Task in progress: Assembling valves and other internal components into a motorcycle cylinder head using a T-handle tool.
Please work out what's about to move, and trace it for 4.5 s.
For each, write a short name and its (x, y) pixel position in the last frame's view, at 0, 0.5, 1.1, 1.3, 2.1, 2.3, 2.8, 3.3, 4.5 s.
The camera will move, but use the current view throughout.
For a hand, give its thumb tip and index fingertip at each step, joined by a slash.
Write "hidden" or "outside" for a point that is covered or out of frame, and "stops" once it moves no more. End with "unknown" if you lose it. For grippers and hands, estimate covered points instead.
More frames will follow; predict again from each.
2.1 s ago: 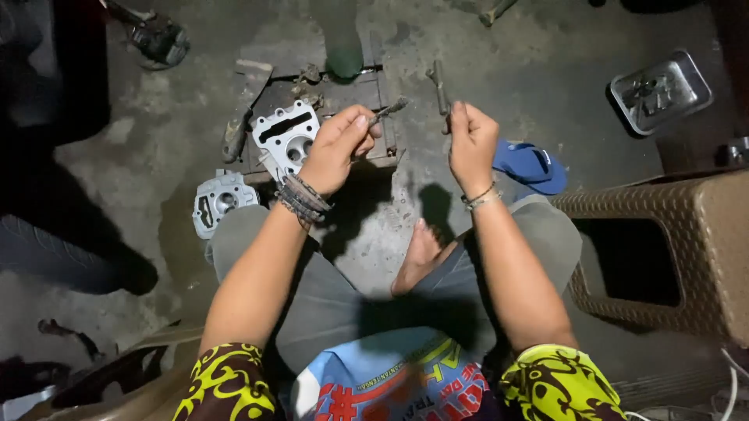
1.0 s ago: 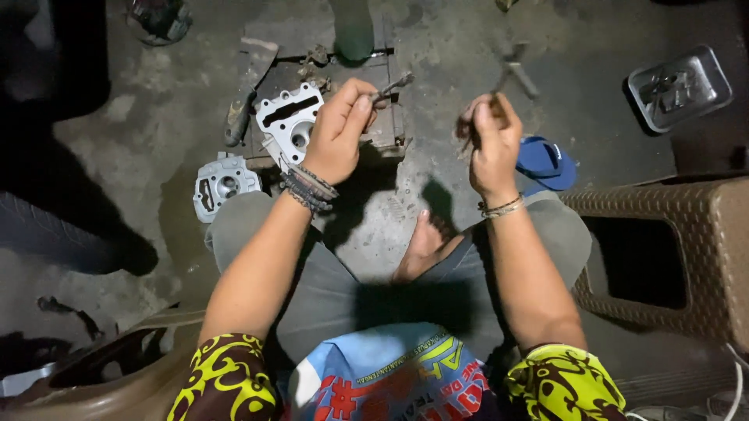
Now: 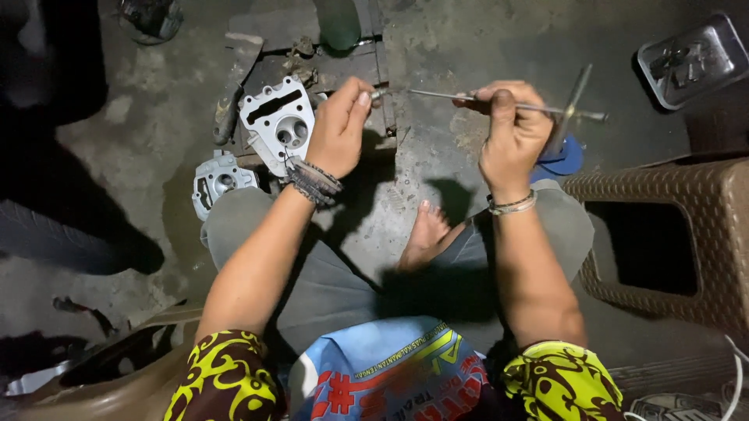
metal T-handle tool: (527, 106) (528, 115) (529, 116) (531, 120) (528, 114) (524, 113) (542, 109) (542, 106) (514, 91)
left hand: (366, 97)/(372, 103) (366, 93)/(375, 98) (367, 97)/(375, 99) (368, 94)/(377, 97) (366, 101)/(376, 108) (370, 104)/(380, 115) (370, 103)/(378, 114) (374, 109)/(379, 108) (372, 112)/(379, 107)
right hand: (499, 92)/(485, 97) (512, 101)/(491, 99) (512, 101)/(492, 97) (508, 101)/(490, 101) (504, 97)/(487, 97) (497, 97)/(482, 97) (529, 93)/(505, 94) (517, 79)/(500, 80) (498, 71)/(473, 83)

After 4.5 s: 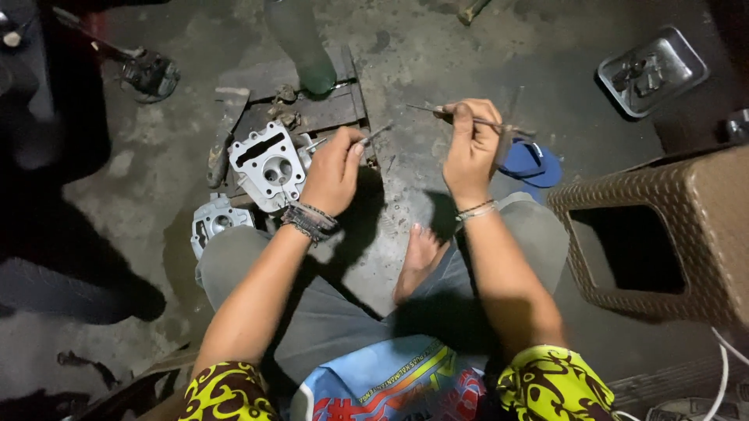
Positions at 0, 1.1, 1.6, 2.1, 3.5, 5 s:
metal T-handle tool: (482, 120) (491, 127) (489, 138) (493, 122) (498, 121) (502, 115)
left hand: (357, 146)/(364, 141) (357, 151)/(353, 142) (359, 150)/(353, 142) (357, 154)/(346, 145) (358, 139)/(357, 142) (360, 155)/(362, 140)
right hand: (465, 104)/(445, 115) (472, 111)/(448, 122) (460, 122)/(440, 132) (480, 108)/(456, 122) (496, 107)/(467, 119) (482, 105)/(465, 113)

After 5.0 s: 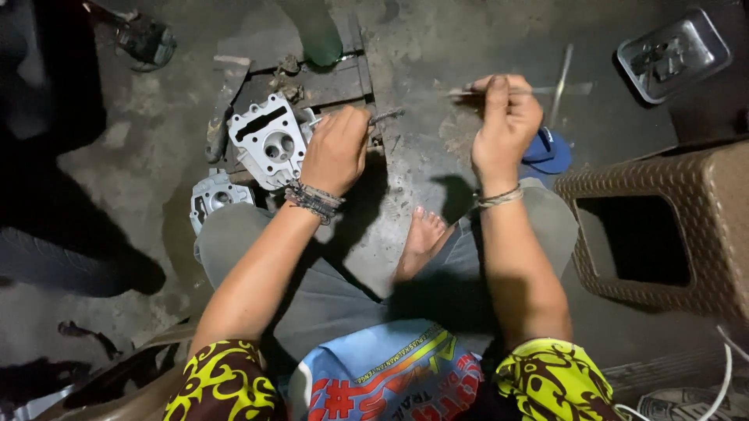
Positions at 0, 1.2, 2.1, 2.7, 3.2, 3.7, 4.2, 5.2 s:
metal T-handle tool: (520, 91) (528, 89) (530, 85) (532, 85) (532, 80) (516, 87) (492, 101) (470, 107)
left hand: (366, 131)/(368, 116) (370, 134)/(370, 121) (373, 131)/(368, 127) (367, 133)/(362, 146) (367, 134)/(373, 150) (363, 132)/(365, 148) (371, 131)/(367, 152) (364, 123)/(360, 146)
right hand: (499, 79)/(479, 89) (511, 76)/(492, 84) (513, 74)/(496, 83) (523, 71)/(502, 74) (520, 67)/(499, 74) (499, 75)/(478, 88) (465, 87)/(447, 106) (446, 92)/(442, 107)

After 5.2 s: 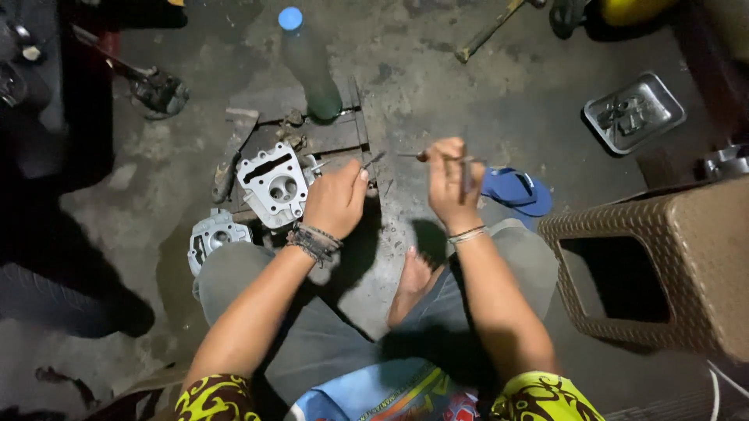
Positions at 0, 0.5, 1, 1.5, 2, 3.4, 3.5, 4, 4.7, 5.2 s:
metal T-handle tool: (454, 158) (473, 156) (478, 152) (462, 149) (481, 144) (491, 151) (491, 150) (495, 151) (500, 155) (482, 161)
left hand: (359, 171)/(355, 190) (363, 171)/(355, 192) (363, 173)/(352, 190) (364, 177)/(355, 190) (363, 176)/(356, 189) (366, 176)/(356, 186) (366, 176)/(356, 186) (364, 174)/(358, 179) (363, 176)/(358, 179) (371, 183)/(364, 184)
right hand: (432, 145)/(429, 157) (450, 144)/(434, 160) (469, 139)/(446, 154) (448, 136)/(430, 151) (484, 134)/(462, 149) (487, 139)/(462, 154) (486, 138)/(461, 153) (496, 140)/(467, 153) (499, 141)/(470, 153) (457, 140)/(443, 150)

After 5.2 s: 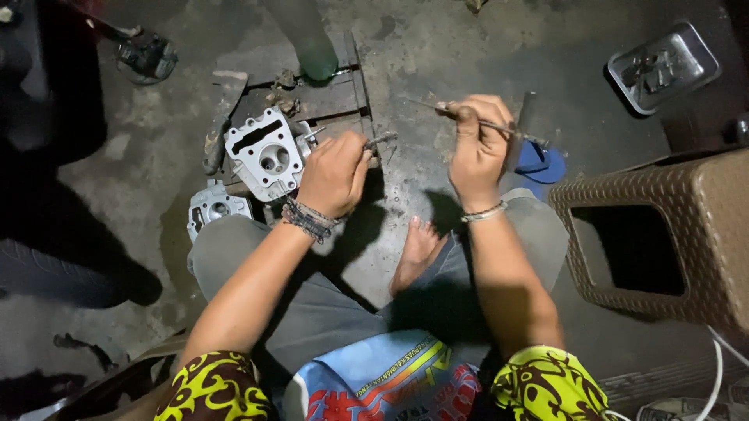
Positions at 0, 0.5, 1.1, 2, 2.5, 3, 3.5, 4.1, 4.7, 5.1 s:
metal T-handle tool: (496, 126) (511, 119) (513, 112) (517, 118) (495, 124) (514, 118) (513, 117) (505, 114) (500, 113) (511, 109)
small metal rod with dark cutter head: (377, 140) (372, 133) (370, 130) (368, 130) (372, 139) (371, 129) (370, 126) (378, 130) (374, 127) (367, 122)
left hand: (373, 151)/(365, 152) (369, 145)/(360, 149) (363, 140)/(362, 141) (362, 142)/(362, 148) (365, 149)/(363, 157) (363, 141)/(362, 151) (361, 138)/(363, 149) (369, 143)/(366, 157) (367, 138)/(363, 150) (361, 132)/(363, 146)
right hand: (468, 102)/(452, 113) (511, 106)/(479, 122) (514, 98)/(483, 114) (519, 103)/(484, 117) (474, 101)/(456, 112) (513, 103)/(479, 117) (501, 98)/(473, 112) (486, 96)/(461, 112) (501, 98)/(472, 114) (489, 95)/(467, 107)

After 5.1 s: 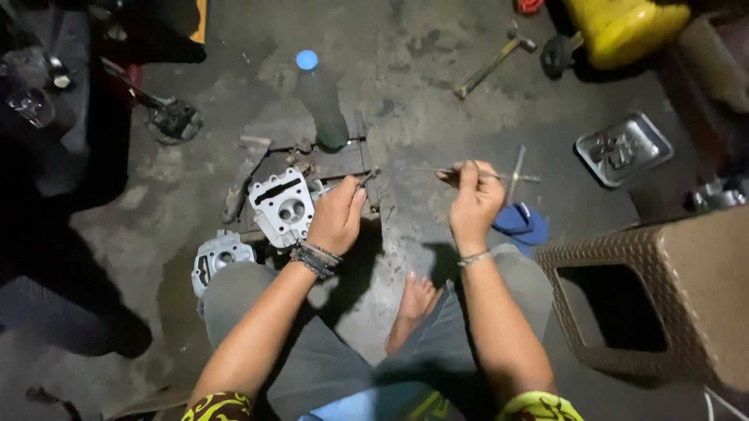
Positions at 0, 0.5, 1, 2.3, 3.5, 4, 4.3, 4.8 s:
metal T-handle tool: (487, 174) (480, 180) (462, 173) (484, 179) (366, 176) (366, 191) (365, 207) hidden
small metal rod with dark cutter head: (365, 180) (368, 180) (373, 184) (378, 191) (249, 185) (257, 181) (278, 180) (312, 152)
left hand: (359, 188)/(361, 200) (359, 188)/(359, 204) (367, 193)/(364, 205) (368, 195)/(372, 214) (247, 194)/(249, 183) (259, 186)/(258, 182) (281, 189)/(271, 179) (266, 208)/(239, 174)
right hand: (469, 162)/(450, 171) (476, 166)/(453, 177) (452, 160)/(438, 171) (467, 164)/(451, 178) (376, 174)/(374, 162) (277, 185)/(253, 175) (280, 178)/(285, 185) (318, 166)/(306, 139)

